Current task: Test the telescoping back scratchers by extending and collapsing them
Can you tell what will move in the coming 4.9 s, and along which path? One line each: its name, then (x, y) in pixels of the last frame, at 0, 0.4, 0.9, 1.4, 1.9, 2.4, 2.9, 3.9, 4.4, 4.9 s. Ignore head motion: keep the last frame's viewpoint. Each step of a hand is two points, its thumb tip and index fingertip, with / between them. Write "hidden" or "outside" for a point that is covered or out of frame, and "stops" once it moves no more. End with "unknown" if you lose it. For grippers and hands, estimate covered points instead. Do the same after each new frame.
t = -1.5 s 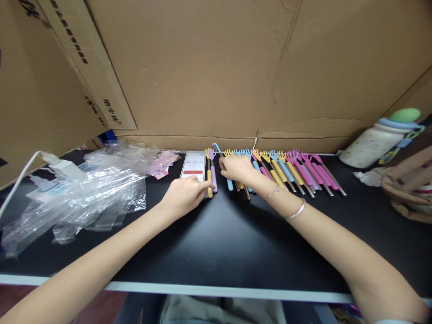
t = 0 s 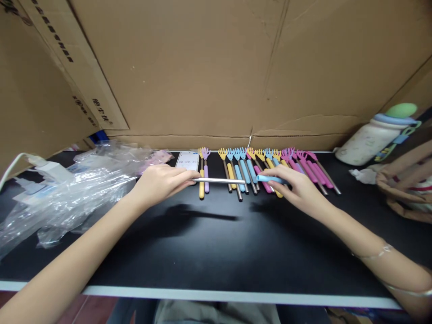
blue telescoping back scratcher: (208, 180) (207, 180) (211, 177) (222, 180) (225, 181) (225, 183) (227, 184) (228, 190) (225, 176) (223, 180)
left hand: (191, 180)/(194, 177) (193, 181)/(194, 178) (199, 177)/(200, 174) (197, 181)/(199, 176) (198, 183)/(201, 177) (197, 183)/(200, 178) (197, 185)/(202, 180) (200, 189)/(202, 183) (188, 177)/(191, 173) (188, 177)/(191, 172)
right hand: (269, 183)/(262, 177) (265, 186)/(261, 178) (261, 177)/(252, 171) (259, 184)/(252, 178) (260, 185)/(254, 180) (261, 187)/(254, 181) (262, 188)/(255, 183) (260, 196)/(256, 190) (270, 182)/(267, 181) (264, 187)/(261, 192)

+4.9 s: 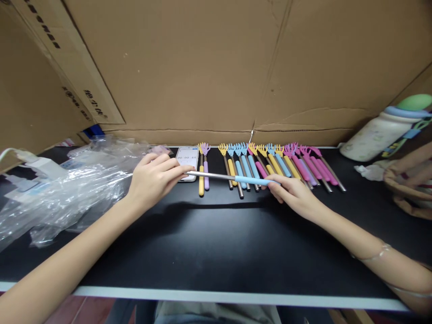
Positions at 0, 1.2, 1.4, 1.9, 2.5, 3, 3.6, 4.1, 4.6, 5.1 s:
blue telescoping back scratcher: (224, 176) (232, 178) (233, 179) (230, 185) (230, 188) (229, 191) (228, 194) (227, 194) stops
left hand: (187, 173)/(190, 168) (188, 178)/(184, 175) (190, 180)/(186, 177) (196, 183)/(192, 183) (201, 188)/(195, 188) (203, 191)/(197, 192) (205, 193)/(198, 194) (207, 193)/(199, 194) (202, 189)/(198, 186) (190, 171)/(191, 170)
right hand: (267, 184)/(264, 189) (276, 177)/(276, 186) (275, 176)/(279, 188) (265, 185)/(267, 191) (260, 189)/(261, 194) (257, 193)/(258, 196) (255, 196)/(256, 198) (252, 195)/(254, 197) (256, 192)/(254, 193) (253, 203)/(245, 191)

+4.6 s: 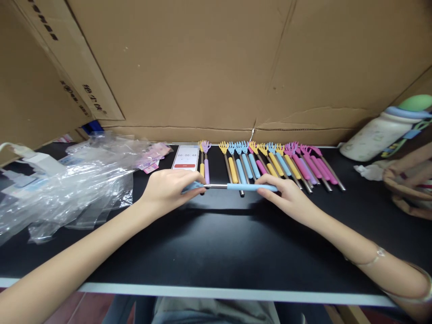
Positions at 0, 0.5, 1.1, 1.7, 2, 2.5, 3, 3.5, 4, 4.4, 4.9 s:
blue telescoping back scratcher: (227, 186) (227, 188) (232, 173) (226, 186) (223, 188) stops
left hand: (203, 187)/(199, 184) (191, 168)/(192, 168) (190, 174)/(196, 172) (203, 201)/(211, 202) (205, 201)/(211, 202) (210, 207)/(215, 208) (211, 211)/(219, 213) stops
right hand: (258, 190)/(254, 191) (254, 202)/(246, 189) (248, 198)/(238, 193) (231, 205)/(229, 200) (219, 204)/(226, 203) (237, 211)/(237, 214) (241, 215)/(238, 217) (241, 215)/(237, 217) (242, 216)/(238, 218) (241, 215)/(237, 217) (241, 215)/(233, 211)

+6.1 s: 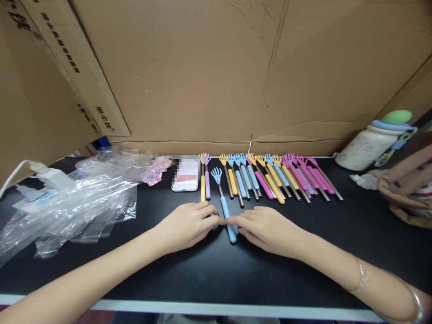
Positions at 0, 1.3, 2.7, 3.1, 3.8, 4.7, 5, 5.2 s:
blue telescoping back scratcher: (224, 203) (220, 203) (233, 178) (233, 190) (233, 194) (244, 211) (245, 232) (245, 209)
left hand: (212, 224)/(219, 224) (201, 195)/(205, 195) (125, 177)/(129, 175) (181, 186)/(178, 190) (178, 193)/(170, 196) (214, 207)/(206, 211) (227, 227)/(214, 234) (200, 207)/(190, 212)
right hand: (242, 227)/(229, 223) (250, 207)/(242, 201) (349, 184)/(357, 180) (288, 190)/(297, 194) (289, 197)/(290, 194) (254, 213)/(258, 217) (252, 226)/(250, 230) (277, 210)/(279, 213)

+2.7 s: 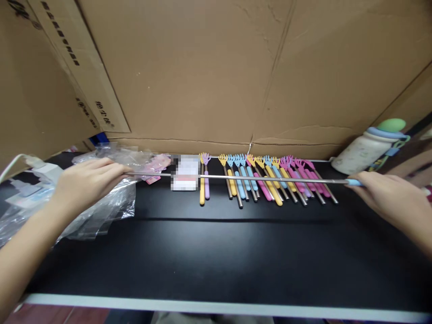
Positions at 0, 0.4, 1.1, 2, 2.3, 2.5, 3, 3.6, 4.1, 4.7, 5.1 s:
blue telescoping back scratcher: (233, 178) (232, 191) (232, 195) (244, 212) (245, 232) (244, 210) (240, 185) (245, 218) (242, 183) (253, 209) (242, 186)
left hand: (125, 174)/(128, 173) (182, 185)/(179, 189) (179, 193)/(170, 195) (214, 207)/(206, 211) (226, 228)/(214, 234) (201, 206)/(191, 211) (146, 183)/(141, 185) (217, 210)/(205, 213) (138, 177)/(130, 180) (228, 202)/(214, 207) (134, 175)/(125, 182)
right hand: (344, 188)/(352, 184) (286, 192)/(295, 196) (288, 199)/(288, 196) (253, 214)/(257, 217) (251, 227)/(249, 230) (275, 211)/(277, 214) (337, 193)/(335, 193) (255, 216)/(250, 214) (347, 195)/(344, 190) (258, 207)/(257, 207) (340, 192)/(340, 188)

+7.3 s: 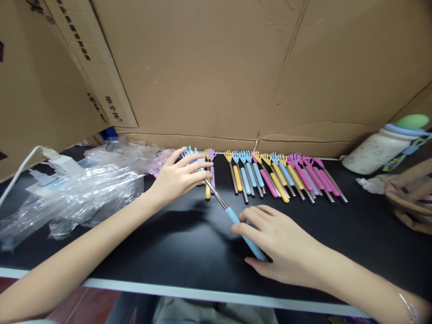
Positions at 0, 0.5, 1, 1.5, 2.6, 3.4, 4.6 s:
blue telescoping back scratcher: (226, 207) (230, 209) (233, 206) (238, 206) (231, 201) (226, 200) (221, 172)
left hand: (206, 178)/(208, 176) (207, 182)/(206, 182) (216, 195)/(213, 191) (210, 190)/(203, 191) (214, 197)/(226, 194) (226, 244)/(223, 243) (228, 243)/(222, 242)
right hand: (251, 253)/(236, 234) (252, 233)/(236, 228) (251, 218)/(240, 219) (255, 213)/(244, 215) (234, 223)/(230, 211) (232, 235)/(232, 230) (226, 187)/(228, 185)

